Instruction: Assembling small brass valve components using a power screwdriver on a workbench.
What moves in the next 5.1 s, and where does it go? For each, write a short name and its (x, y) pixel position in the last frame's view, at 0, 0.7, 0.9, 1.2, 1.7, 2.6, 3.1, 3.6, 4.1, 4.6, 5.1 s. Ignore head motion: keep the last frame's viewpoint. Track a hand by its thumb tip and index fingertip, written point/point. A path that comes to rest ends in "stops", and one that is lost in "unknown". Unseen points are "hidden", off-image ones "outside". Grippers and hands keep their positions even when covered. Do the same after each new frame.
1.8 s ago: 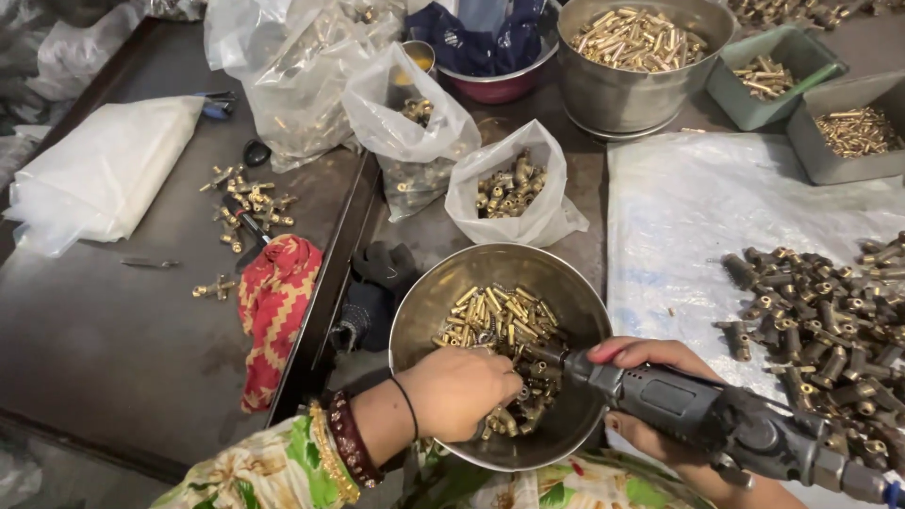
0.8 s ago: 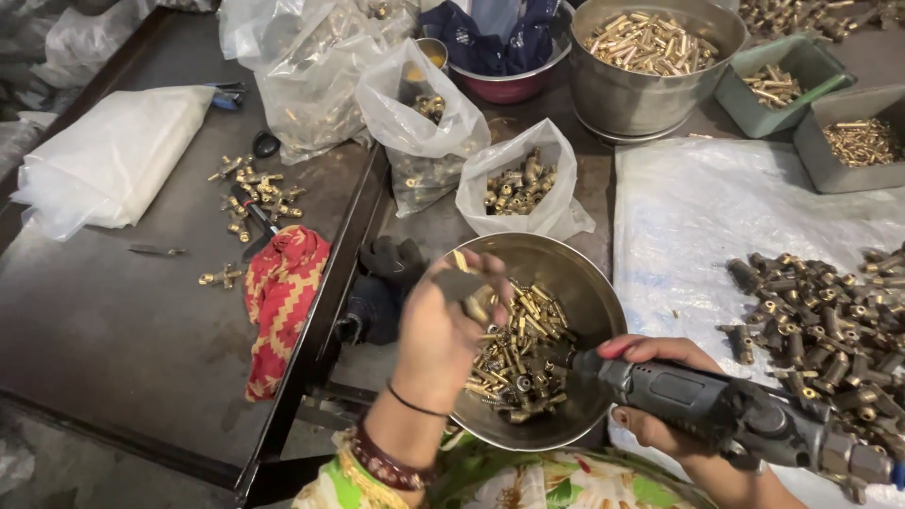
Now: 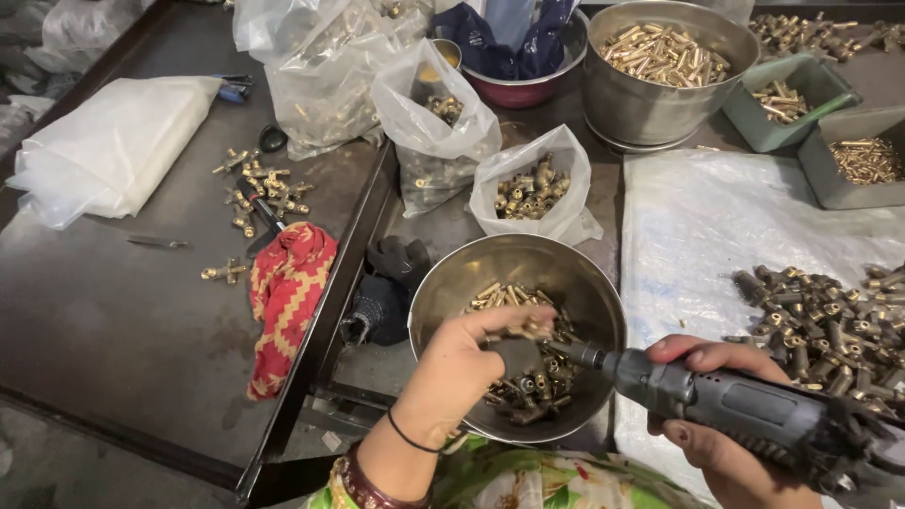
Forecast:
grey power screwdriver: (749, 410) (734, 449) (729, 448) (712, 459) (621, 454) (697, 460) (701, 457) (707, 445) (734, 440) (732, 455) (710, 469)
small brass valve: (529, 334) (517, 356) (515, 352) (515, 353) (524, 363) (488, 331) (542, 183) hidden hidden hidden hidden
small brass valve: hidden hidden hidden hidden hidden hidden hidden hidden (536, 325) (498, 335) (525, 349)
left hand: (525, 347)/(537, 299) (508, 296)/(548, 335) (509, 302)/(548, 343) (512, 316)/(548, 341) (537, 332)/(553, 360) (475, 284)/(522, 321) (534, 225)/(530, 185) (506, 360)/(541, 344) (485, 323)/(511, 304) (495, 290)/(510, 310) (523, 307)/(541, 306)
right hand: (671, 432)/(693, 363) (663, 457)/(694, 398) (660, 459)/(691, 400) (717, 453)/(692, 419) (678, 506)/(670, 497) (653, 457)/(632, 419) (629, 451)/(633, 398) (630, 447)/(647, 397) (646, 443)/(679, 391) (672, 453)/(714, 402) (719, 464)/(687, 427)

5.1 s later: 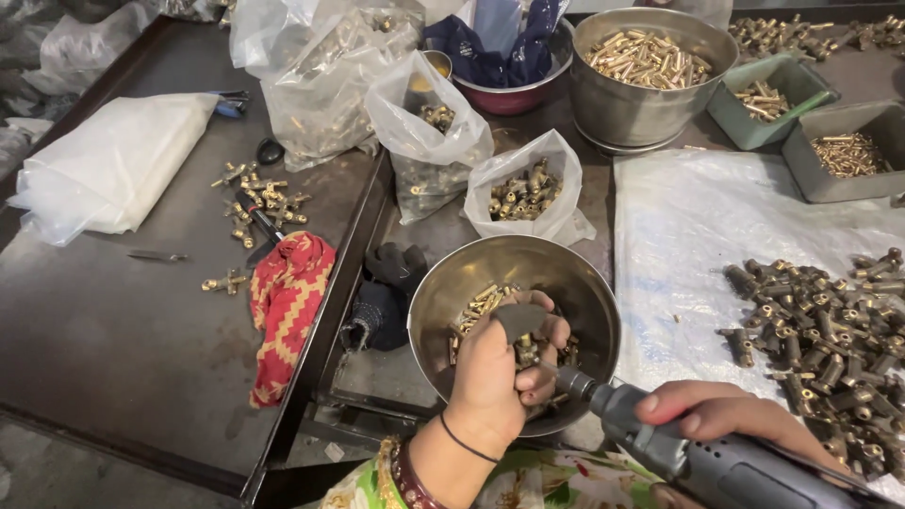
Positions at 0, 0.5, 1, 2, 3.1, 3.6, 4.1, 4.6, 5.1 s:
grey power screwdriver: (714, 464) (694, 472) (603, 441) (614, 439) (696, 465) (699, 465) (705, 468) (726, 464) (740, 445)
small brass valve: (527, 351) (537, 357) (543, 368) (542, 363) hidden (548, 199) hidden hidden hidden
left hand: (524, 309)/(542, 307) (525, 324)/(547, 314) (539, 343)/(565, 329) (533, 337)/(551, 317) (515, 353)/(541, 328) (544, 232)/(551, 210) (539, 374)/(569, 362) (539, 348)/(563, 320) (496, 292)/(525, 299)
right hand: (723, 458)/(690, 423) (706, 468)/(667, 433) (657, 491)/(638, 478) (665, 493)/(633, 470) (660, 462)/(628, 420) (663, 455)/(632, 424) (659, 451)/(636, 415) (654, 458)/(657, 411) (670, 439)/(684, 390)

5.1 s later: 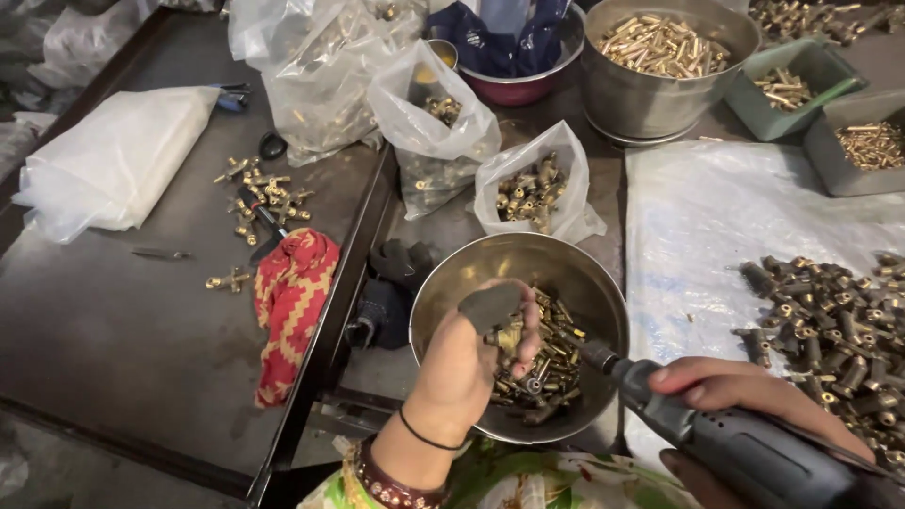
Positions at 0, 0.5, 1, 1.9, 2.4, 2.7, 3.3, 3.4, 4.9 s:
grey power screwdriver: (742, 450) (712, 456) (701, 463) (744, 420) (728, 427) (723, 435) (735, 434) (738, 436) (755, 460)
small brass valve: (509, 336) (520, 197) hidden hidden hidden hidden hidden hidden hidden
small brass valve: hidden hidden hidden hidden hidden hidden (547, 319) (557, 345) (529, 345)
left hand: (493, 292)/(522, 299) (482, 228)/(513, 199) (499, 337)/(525, 315) (506, 305)/(515, 270) (487, 333)/(499, 313) (490, 336)/(500, 330) (521, 333)/(559, 258) (523, 347)/(575, 283) (523, 292)/(542, 307)
right hand: (671, 442)/(684, 393) (673, 456)/(660, 409) (670, 454)/(641, 416) (667, 426)/(694, 370) (655, 434)/(675, 379) (657, 439)/(668, 385) (656, 435)/(677, 381) (657, 434)/(676, 380) (697, 470)/(726, 404)

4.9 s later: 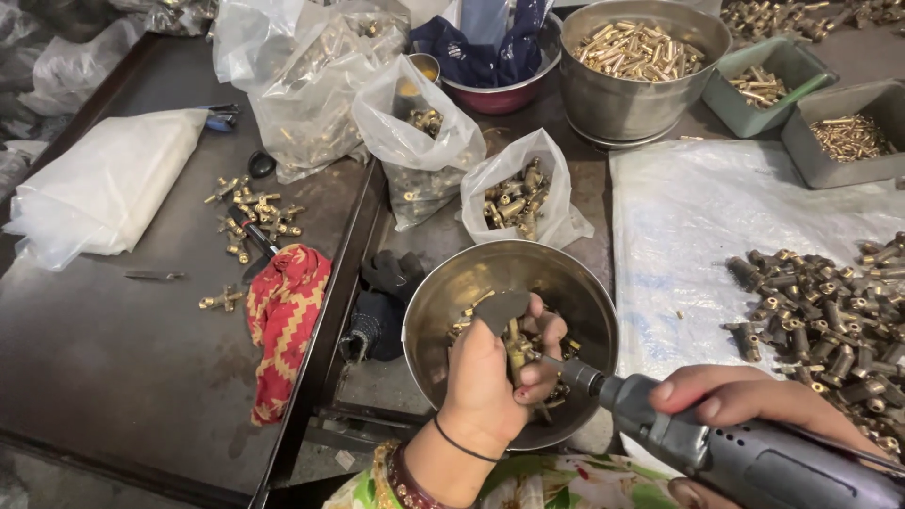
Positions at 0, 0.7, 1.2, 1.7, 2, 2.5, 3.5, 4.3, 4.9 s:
grey power screwdriver: (742, 455) (694, 467) (656, 471) (631, 474) (621, 458) (715, 433) (717, 424) (729, 439) (724, 390)
small brass valve: (519, 349) (526, 361) (531, 381) (536, 393) (529, 384) hidden hidden hidden hidden
small brass valve: hidden hidden hidden hidden hidden hidden hidden (562, 364) (463, 330)
left hand: (512, 296)/(530, 311) (519, 302)/(540, 309) (545, 331)/(562, 336) (552, 352)/(571, 355) (536, 337)/(553, 342) (506, 318)/(510, 311) (508, 312)/(527, 290) (552, 384)/(555, 360) (456, 282)/(479, 304)
right hand: (688, 468)/(712, 401) (726, 493)/(694, 446) unknown

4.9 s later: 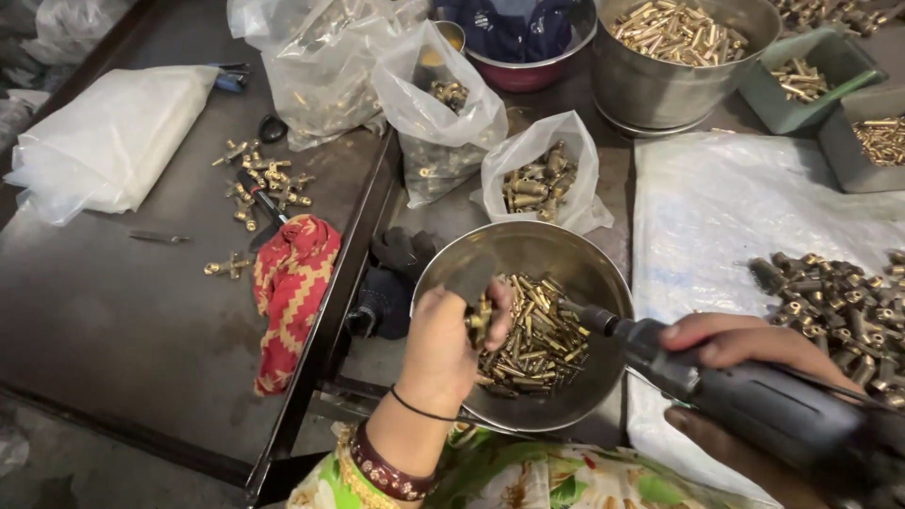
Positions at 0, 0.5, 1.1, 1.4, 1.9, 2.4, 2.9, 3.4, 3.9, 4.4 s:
grey power screwdriver: (756, 400) (693, 413) (685, 412) (701, 377) (685, 392) (731, 403) (735, 434) (701, 431) (690, 433) (713, 420)
small brass valve: (479, 320) (508, 334) (507, 329) (500, 323) (499, 322) (499, 320) (512, 329) (517, 331) (524, 335) (498, 332)
left hand: (475, 269)/(497, 294) (500, 293)/(516, 290) (493, 304)/(507, 282) (486, 291)/(491, 280) (482, 291)/(491, 282) (472, 283)/(489, 274) (505, 284)/(519, 280) (503, 302)/(517, 284) (512, 312)/(527, 289) (488, 288)/(500, 277)
right hand: (668, 420)/(694, 359) (677, 417)/(662, 382) (658, 432)/(631, 385) (628, 397)/(654, 337) (603, 406)/(623, 343) (646, 409)/(683, 351) (653, 443)/(687, 380) (630, 433)/(655, 377) (638, 439)/(642, 386) (628, 425)/(636, 376)

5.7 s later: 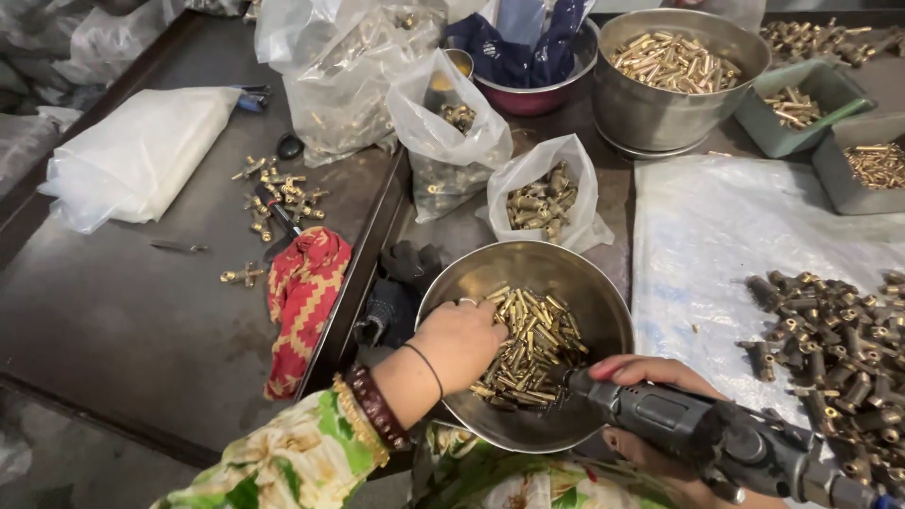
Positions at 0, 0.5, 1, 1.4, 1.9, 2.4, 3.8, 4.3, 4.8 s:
grey power screwdriver: (700, 427) (720, 427) (719, 424) (715, 414) (700, 421) (711, 409) (605, 434) (806, 367) (789, 374)
small brass valve: hidden hidden (509, 349) (504, 321) (505, 335) (488, 345) (488, 369) (497, 331) hidden
left hand: (481, 346)/(489, 338) (476, 365)/(480, 354) (492, 366)/(504, 347) (502, 282)/(519, 299) (497, 289)/(521, 294) (488, 294)/(516, 285) (510, 321)/(540, 329) (504, 266)/(536, 280) (530, 272)/(531, 263)
right hand: (612, 432)/(616, 381) (624, 434)/(633, 379) (626, 436)/(636, 379) (623, 421)/(638, 367) (623, 432)/(649, 378) (650, 431)/(675, 364) (652, 503)/(633, 480) (815, 418)/(840, 369) (784, 381)/(774, 385)

